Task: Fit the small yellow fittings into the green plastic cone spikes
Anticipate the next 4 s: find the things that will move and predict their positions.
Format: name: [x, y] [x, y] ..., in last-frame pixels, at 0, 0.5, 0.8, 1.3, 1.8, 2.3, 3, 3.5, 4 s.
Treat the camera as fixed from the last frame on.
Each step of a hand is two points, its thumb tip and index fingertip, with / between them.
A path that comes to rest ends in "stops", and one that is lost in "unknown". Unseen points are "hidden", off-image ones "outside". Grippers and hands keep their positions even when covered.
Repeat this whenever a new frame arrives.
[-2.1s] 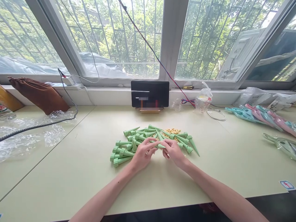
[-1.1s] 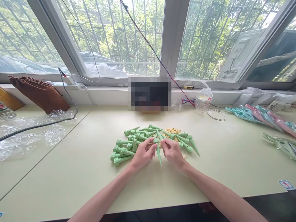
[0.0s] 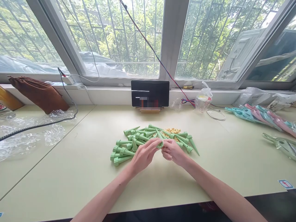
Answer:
left hand: [156, 149]/[163, 142] [155, 142]/[156, 149] [156, 142]/[156, 150] [156, 145]/[161, 146] [158, 148]/[163, 142] [158, 149]/[162, 141] [156, 148]/[162, 140] [155, 139]/[157, 138] [157, 141]/[158, 139]
right hand: [161, 145]/[167, 149] [163, 139]/[163, 146] [161, 142]/[162, 149] [160, 143]/[163, 151] [161, 141]/[162, 148] [161, 140]/[163, 147] [161, 140]/[164, 145] [163, 137]/[165, 144] [161, 141]/[162, 147]

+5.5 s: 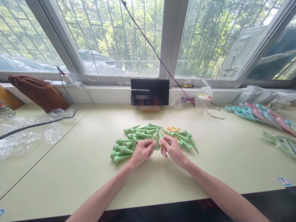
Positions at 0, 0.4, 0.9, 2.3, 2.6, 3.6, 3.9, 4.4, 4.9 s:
green plastic cone spike: [158, 141] [157, 142] [156, 140] [157, 141] [155, 143] [150, 148] [150, 149] stops
left hand: [158, 142]/[157, 149] [157, 143]/[154, 151] [157, 142]/[156, 149] [158, 148]/[154, 151] [156, 149]/[152, 151] [151, 150]/[150, 153] [154, 148]/[150, 150] [155, 146]/[151, 146] [149, 143]/[153, 147]
right hand: [160, 139]/[163, 145] [159, 141]/[162, 147] [156, 147]/[160, 148] [163, 136]/[164, 142] [163, 136]/[164, 141] [161, 142]/[156, 140] [160, 145]/[153, 142] [159, 145]/[151, 144] unknown

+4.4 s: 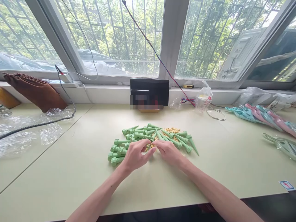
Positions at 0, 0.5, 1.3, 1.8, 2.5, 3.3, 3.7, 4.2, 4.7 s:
left hand: [154, 147]/[150, 148] [148, 144]/[152, 148] [147, 144]/[151, 148] [152, 145]/[151, 144] [155, 147]/[155, 146] stops

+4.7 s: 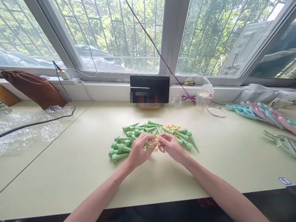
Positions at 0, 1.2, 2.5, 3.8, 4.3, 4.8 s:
green plastic cone spike: hidden [152, 145] [151, 138] [148, 135] [148, 135] [145, 133]
small yellow fitting: [157, 139] [164, 135] [163, 133] [163, 134] [162, 134] [160, 135]
left hand: [156, 142]/[155, 143] [155, 151]/[154, 153] [155, 137]/[157, 136] [155, 136]/[152, 140] [155, 136]/[151, 141] [152, 132]/[148, 140]
right hand: [159, 137]/[159, 142] [165, 132]/[166, 136] [164, 131]/[166, 136] [164, 132]/[165, 136] [163, 132]/[164, 136] [161, 135]/[160, 136]

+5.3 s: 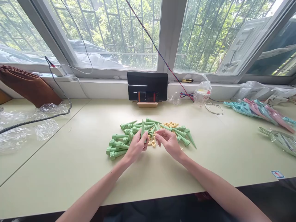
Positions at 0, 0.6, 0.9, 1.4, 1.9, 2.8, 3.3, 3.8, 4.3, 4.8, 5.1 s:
right hand: [156, 135]/[156, 135] [155, 137]/[155, 138] [155, 138]/[155, 138] [154, 138]/[154, 139] [154, 139]/[153, 138] [153, 139]/[152, 139] [153, 139]/[151, 139] [152, 140]/[151, 139] [152, 140]/[151, 140] stops

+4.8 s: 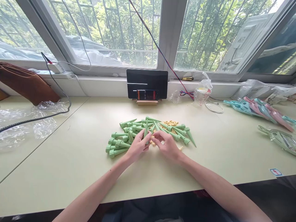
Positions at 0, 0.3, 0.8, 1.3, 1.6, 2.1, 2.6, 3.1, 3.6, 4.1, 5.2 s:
right hand: [152, 138]/[152, 139] [152, 138]/[152, 140] [153, 136]/[155, 144] [152, 140]/[152, 139] [152, 139]/[152, 141] [151, 139]/[152, 140] [152, 139]/[152, 142] [151, 140]/[152, 141] [152, 139]/[154, 145] [152, 140]/[152, 140] [152, 141]/[152, 142]

